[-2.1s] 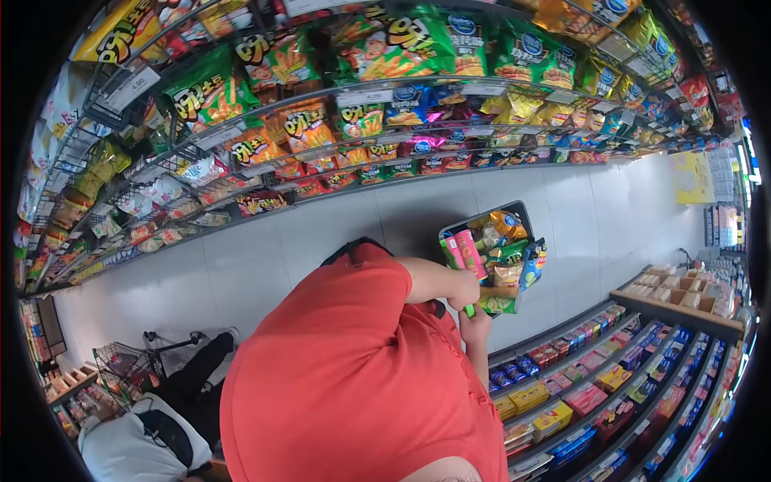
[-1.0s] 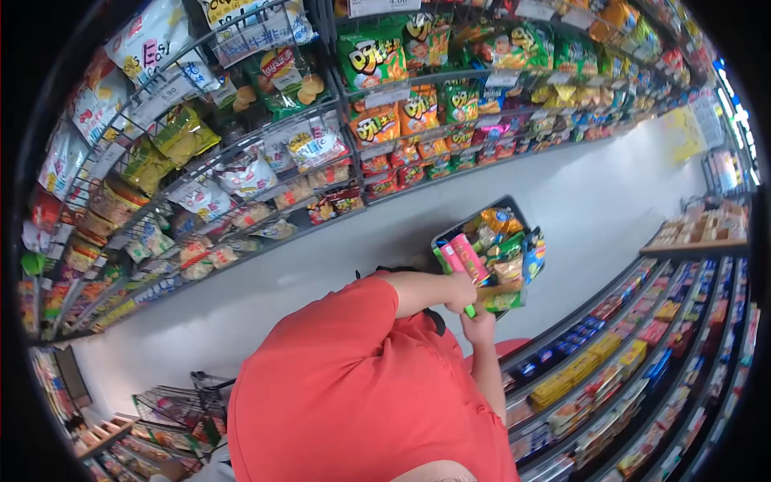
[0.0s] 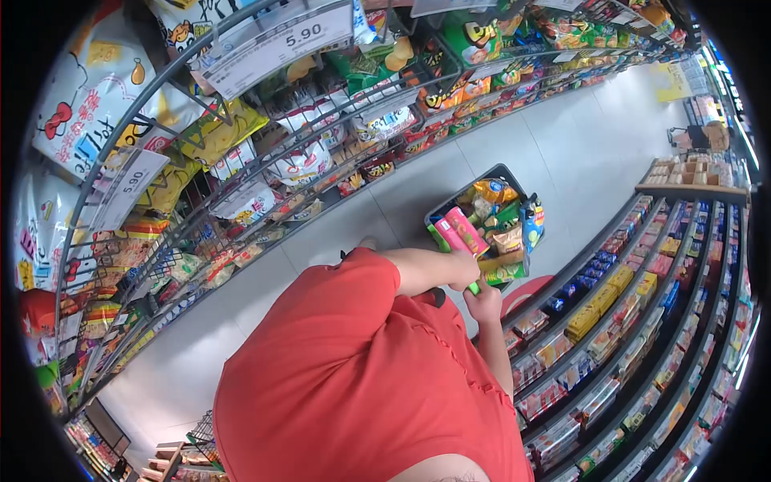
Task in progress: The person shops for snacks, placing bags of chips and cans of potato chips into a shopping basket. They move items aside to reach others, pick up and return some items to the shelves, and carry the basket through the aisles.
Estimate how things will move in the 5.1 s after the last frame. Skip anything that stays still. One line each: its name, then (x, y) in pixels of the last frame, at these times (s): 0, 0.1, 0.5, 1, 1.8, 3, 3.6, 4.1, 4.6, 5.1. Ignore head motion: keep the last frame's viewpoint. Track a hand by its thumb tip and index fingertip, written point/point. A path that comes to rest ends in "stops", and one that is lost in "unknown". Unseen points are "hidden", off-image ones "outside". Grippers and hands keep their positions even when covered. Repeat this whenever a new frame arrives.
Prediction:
black wheeled shopping basket with green handle: (479, 229) (475, 228) (471, 216) (524, 198) (552, 161) (577, 146) (606, 146) (614, 139) (626, 131) (639, 135)
left hand: (457, 284)/(457, 281) (452, 286)/(452, 282) (453, 287)/(455, 282) (500, 260)/(496, 257) (529, 198)/(524, 193) (558, 169)/(551, 165) (585, 154)/(578, 148) (598, 147)/(592, 141) (613, 136)/(608, 133) (629, 140)/(624, 135)
right hand: (466, 289)/(473, 286) (462, 291)/(468, 286) (460, 292)/(468, 282) (505, 266)/(509, 260) (528, 206)/(530, 205) (553, 181)/(548, 177) (590, 165)/(586, 161) (602, 156)/(598, 152) (613, 147)/(610, 146) (631, 147)/(628, 147)

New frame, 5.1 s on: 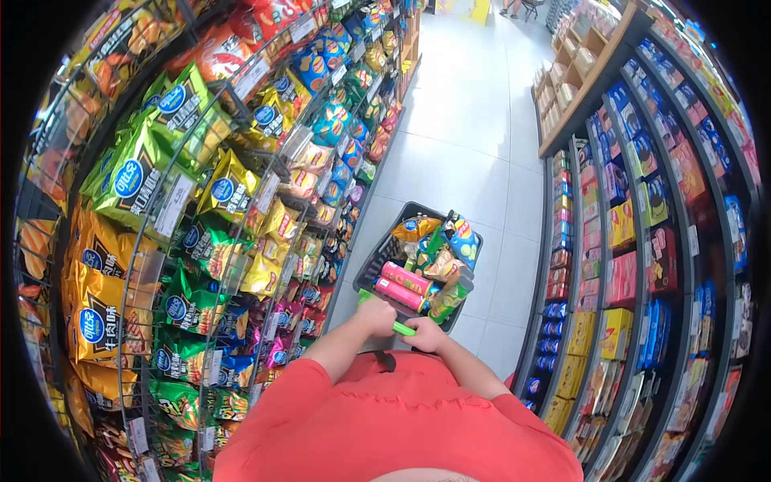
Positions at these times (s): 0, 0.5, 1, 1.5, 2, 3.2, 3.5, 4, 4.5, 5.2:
black wheeled shopping basket with green handle: (418, 268) (439, 221) (436, 180) (430, 141) (440, 118) (435, 98) (426, 66) (426, 66) (426, 66) (443, 81)
blue Lay's chip bag: (461, 240) (461, 240) (461, 240) (461, 240) (461, 240) (445, 80) (425, 40) (384, 19) (356, 47) (342, 50)
left hand: (391, 330)/(383, 326) (431, 284)/(420, 281) (435, 239)/(424, 237) (431, 184)/(423, 186) (433, 158)/(425, 160) (438, 128)/(432, 130) (439, 77)/(424, 62) (375, 30)/(366, 13) (364, 48)/(349, 52) (375, 36)/(368, 39)
right hand: (402, 339)/(404, 332) (444, 286)/(442, 279) (447, 242)/(445, 237) (445, 193)/(443, 191) (450, 141)/(448, 143) (448, 86)/(451, 75) (425, 42)/(430, 36) (382, 27)/(389, 16) (408, 79)/(406, 77) (454, 115)/(455, 120)

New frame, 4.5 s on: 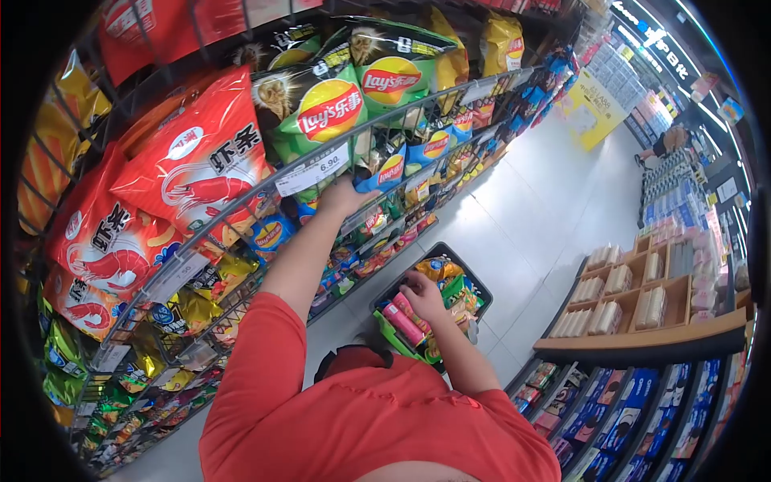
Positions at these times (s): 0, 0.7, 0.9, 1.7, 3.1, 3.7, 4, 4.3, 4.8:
black wheeled shopping basket with green handle: (431, 304) (451, 305) (454, 305) (456, 299) (513, 221) (525, 201) (530, 200) (519, 200) (517, 191)
blue Lay's chip bag: (379, 170) (358, 155) stops
yellow and green chip can twin pack: (422, 362) (422, 362) (422, 362) (449, 338) (520, 296) (550, 251) (576, 235) (585, 218) (579, 191)
left hand: (375, 195)/(355, 181) (374, 224)/(364, 218) (429, 354)/(428, 346) (427, 350)/(414, 347) (512, 243)/(497, 239) (528, 207)/(517, 206) (519, 190)/(517, 174) (507, 185)/(493, 179) (509, 179)/(498, 174)
right hand: (402, 288)/(408, 274) (429, 355)/(430, 355) (422, 359)/(420, 361) (470, 329)/(484, 317) (555, 288)/(559, 292) (584, 250)/(583, 252) (607, 237)/(607, 234) (613, 221)/(612, 219) (604, 187)/(601, 187)

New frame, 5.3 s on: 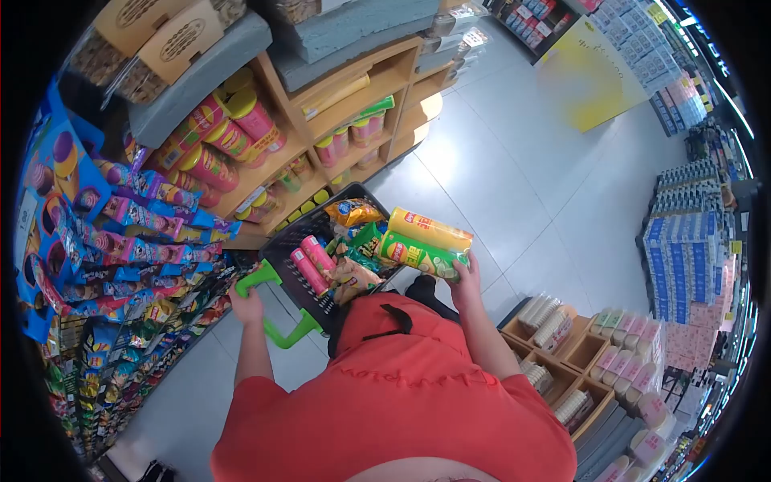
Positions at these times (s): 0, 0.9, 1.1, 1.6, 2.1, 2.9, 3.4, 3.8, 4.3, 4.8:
black wheeled shopping basket with green handle: (331, 259) (339, 254) (339, 254) (339, 254) (339, 254) (339, 253) (337, 256) (339, 255) stops
yellow and green chip can twin pack: (425, 245) (448, 102) (438, 94) (421, 94) stops
pink chip can twin pack: (313, 264) (313, 264) (313, 264) (313, 264) (313, 264) (313, 264) (323, 265) (319, 258) (314, 257) (450, 137)
left hand: (249, 287)/(235, 280) (321, 355)/(287, 358) (361, 358)/(333, 362) (412, 371)/(397, 375) (326, 368)/(307, 372) (266, 301)/(266, 303) (266, 300)/(264, 304) (263, 293)/(262, 297) stops
right hand: (456, 262)/(467, 249) (464, 113)/(468, 130) (442, 101)/(442, 107) (416, 89)/(412, 102) (424, 191)/(422, 200) (346, 297)/(347, 300) (323, 270)/(327, 277) (312, 270)/(324, 272) (331, 261)/(329, 267) (455, 157)/(453, 157)

